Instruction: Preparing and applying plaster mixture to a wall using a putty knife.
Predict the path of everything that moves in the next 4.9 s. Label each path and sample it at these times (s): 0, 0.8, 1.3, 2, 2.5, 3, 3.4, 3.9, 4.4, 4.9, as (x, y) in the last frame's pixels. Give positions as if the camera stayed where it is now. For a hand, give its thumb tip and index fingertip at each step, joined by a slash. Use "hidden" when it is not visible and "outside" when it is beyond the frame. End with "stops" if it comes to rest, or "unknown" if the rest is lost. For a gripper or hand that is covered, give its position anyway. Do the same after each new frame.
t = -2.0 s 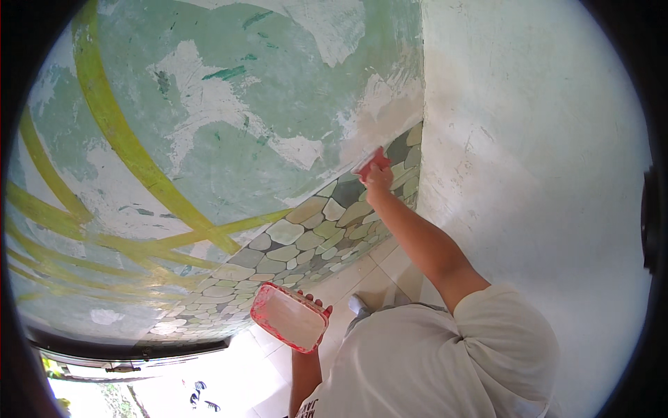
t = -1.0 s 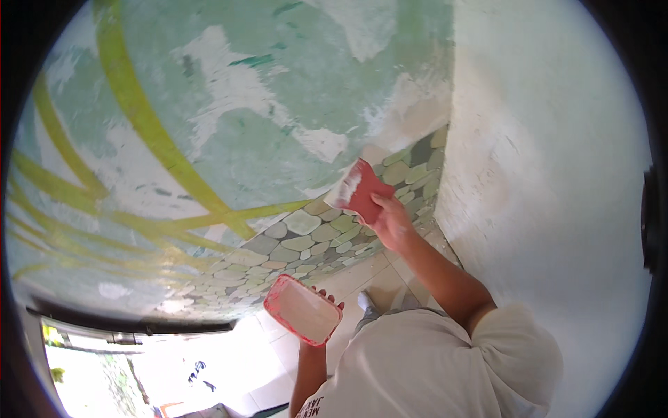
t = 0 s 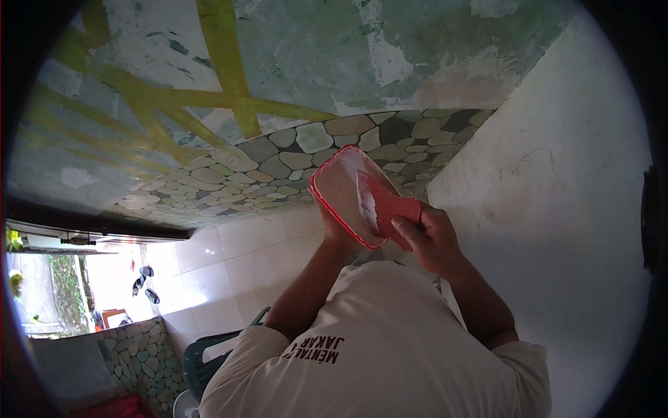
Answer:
red putty knife: (384, 209) (430, 157) (461, 105) (418, 103) (424, 114) (423, 121) (439, 114) (446, 91) (452, 81) (429, 96)
red tub of plaster: (350, 195) (324, 173) (283, 187) (278, 200) (275, 194) (276, 187) (268, 182) (265, 178) (259, 174) (257, 169)
left hand: (317, 188)/(344, 168) (292, 164)/(324, 152) (268, 181)/(296, 165) (255, 192)/(289, 179) (257, 191)/(291, 176) (259, 181)/(290, 170) (257, 177)/(284, 167) (253, 172)/(280, 163) (248, 169)/(276, 160) (247, 163)/(274, 156)
right hand: (398, 221)/(393, 214) (445, 166)/(439, 158) (466, 105)/(466, 103) (418, 103)/(420, 98) (425, 111)/(429, 106) (425, 117)/(429, 113) (441, 111)/(445, 108) (457, 100)/(459, 94) (460, 83)/(461, 80) (430, 95)/(433, 91)

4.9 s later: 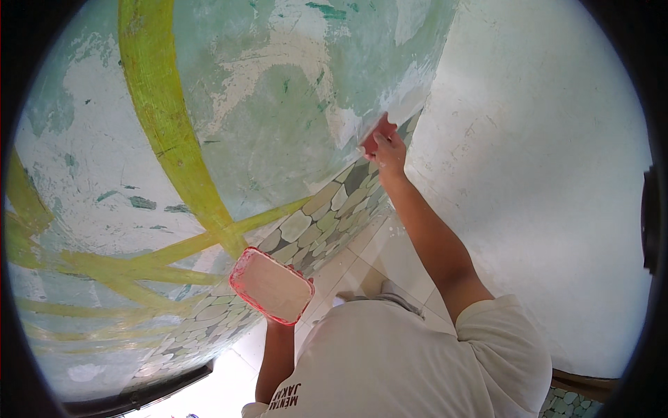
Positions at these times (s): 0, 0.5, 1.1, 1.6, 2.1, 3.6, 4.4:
red putty knife: (378, 135) (389, 150) (387, 162) (404, 124) (397, 110) (394, 230) (411, 203)
red tub of plaster: (271, 285) (268, 284) (264, 288) (267, 288) (278, 286) (362, 244) (363, 247)
left hand: (259, 285)/(279, 264) (256, 286)/(276, 263) (251, 290)/(271, 267) (253, 287)/(273, 268) (262, 287)/(284, 264) (355, 247)/(347, 223) (352, 256)/(344, 231)
right hand: (379, 133)/(378, 128) (391, 146)/(390, 142) (393, 155)/(390, 152) (415, 126)/(408, 122) (411, 119)/(406, 114) (418, 232)/(411, 228) (433, 202)/(418, 196)

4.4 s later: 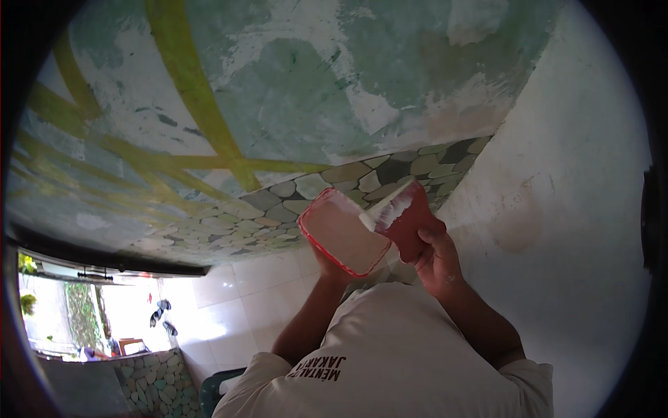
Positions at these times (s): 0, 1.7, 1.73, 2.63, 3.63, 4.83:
red putty knife: (405, 217) (439, 125) (441, 122) (407, 151) (420, 128) (397, 134)
red tub of plaster: (343, 233) (309, 251) (309, 251) (321, 246) (316, 244) (293, 208)
left hand: (325, 234)/(337, 210) (292, 250)/(318, 233) (293, 250)/(318, 233) (300, 244)/(330, 228) (298, 241)/(324, 228) (277, 204)/(309, 196)
right hand: (426, 229)/(417, 215) (455, 125)/(448, 124) (457, 120)/(451, 119) (414, 144)/(408, 144) (428, 124)/(426, 121) (407, 132)/(407, 128)

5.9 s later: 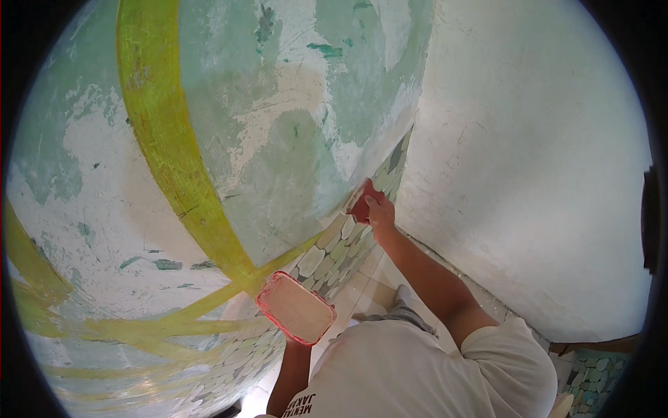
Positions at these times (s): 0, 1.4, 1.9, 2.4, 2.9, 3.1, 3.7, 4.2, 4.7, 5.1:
red putty knife: (362, 202) (361, 190) (364, 194) (371, 198) (341, 200) (364, 204) (332, 218) (365, 218) (336, 177) (365, 211)
red tub of plaster: (296, 308) (292, 314) (290, 320) (288, 322) (288, 324) (288, 322) (289, 322) (287, 323) (290, 327) (293, 326)
left hand: (278, 308)/(301, 289) (280, 317)/(300, 296) (278, 319)/(298, 301) (276, 322)/(296, 304) (277, 323)/(297, 306) (277, 321)/(296, 304) (276, 321)/(297, 305) (278, 322)/(295, 305) stops
right hand: (366, 195)/(363, 193) (369, 183)/(365, 183) (366, 185)/(364, 186) (382, 195)/(379, 192) (345, 201)/(342, 197) (367, 203)/(364, 196) (340, 234)/(341, 221) (374, 222)/(370, 214) (338, 166)/(335, 167) (370, 208)/(366, 201)

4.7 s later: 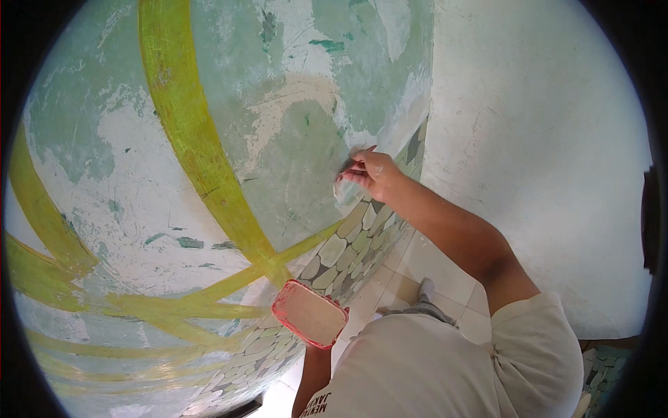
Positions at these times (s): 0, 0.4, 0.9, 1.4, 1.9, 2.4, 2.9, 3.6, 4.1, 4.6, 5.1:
red putty knife: (353, 165) (383, 198) (375, 158) (364, 174) (375, 177) (386, 201) (383, 173) (382, 171) (361, 178) (375, 205) (358, 178)
red tub of plaster: (310, 313) (313, 312) (310, 319) (309, 317) (310, 316) (308, 321) (308, 332) (324, 359) (338, 375) (344, 365) (330, 362)
left hand: (301, 312)/(317, 296) (302, 311)/(320, 294) (300, 318)/(316, 300) (299, 316)/(315, 299) (300, 315)/(315, 299) (299, 319)/(315, 303) (299, 330)/(314, 312) (315, 358)/(328, 336) (328, 376)/(342, 354) (332, 367)/(349, 345) (318, 361)/(336, 341)
right hand: (355, 154)/(352, 156) (387, 194)/(383, 187) (394, 159)/(388, 158) (369, 170)/(365, 167) (377, 175)/(375, 169) (387, 199)/(385, 196) (392, 176)/(388, 173) (391, 172)/(388, 170) (366, 168)/(364, 170) (378, 201)/(376, 201) (363, 160)/(361, 170)

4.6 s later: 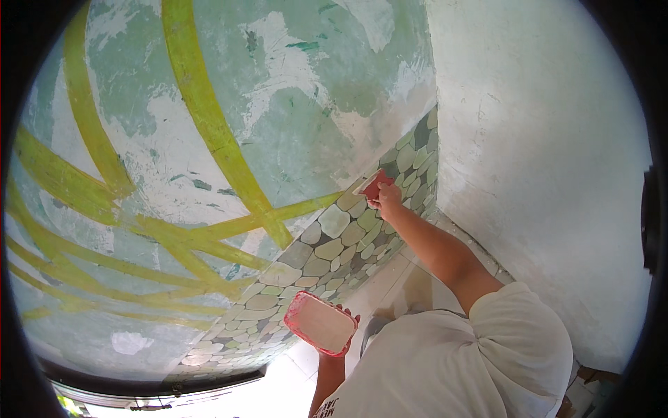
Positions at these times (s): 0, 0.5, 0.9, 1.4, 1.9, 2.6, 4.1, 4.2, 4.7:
red putty knife: (375, 185) (354, 157) (351, 126) (398, 180) (376, 173) (395, 154) (385, 131) (399, 134) (377, 137)
red tub of plaster: (320, 324) (309, 319) (295, 312) (301, 309) (300, 321) (321, 312) hidden hidden (320, 316)
left hand: (309, 324)/(328, 306) (299, 317)/(318, 301) (289, 309)/(304, 296) (288, 310)/(308, 294) (291, 319)/(309, 303) (310, 311)/(329, 295) unknown
right hand: (377, 181)/(376, 182) (358, 141)/(356, 150) (364, 120)/(361, 126) (401, 173)/(399, 175) (379, 160)/(378, 165) (398, 147)/(397, 147) (396, 132)/(394, 131) (405, 133)/(403, 132) (382, 135)/(380, 135)

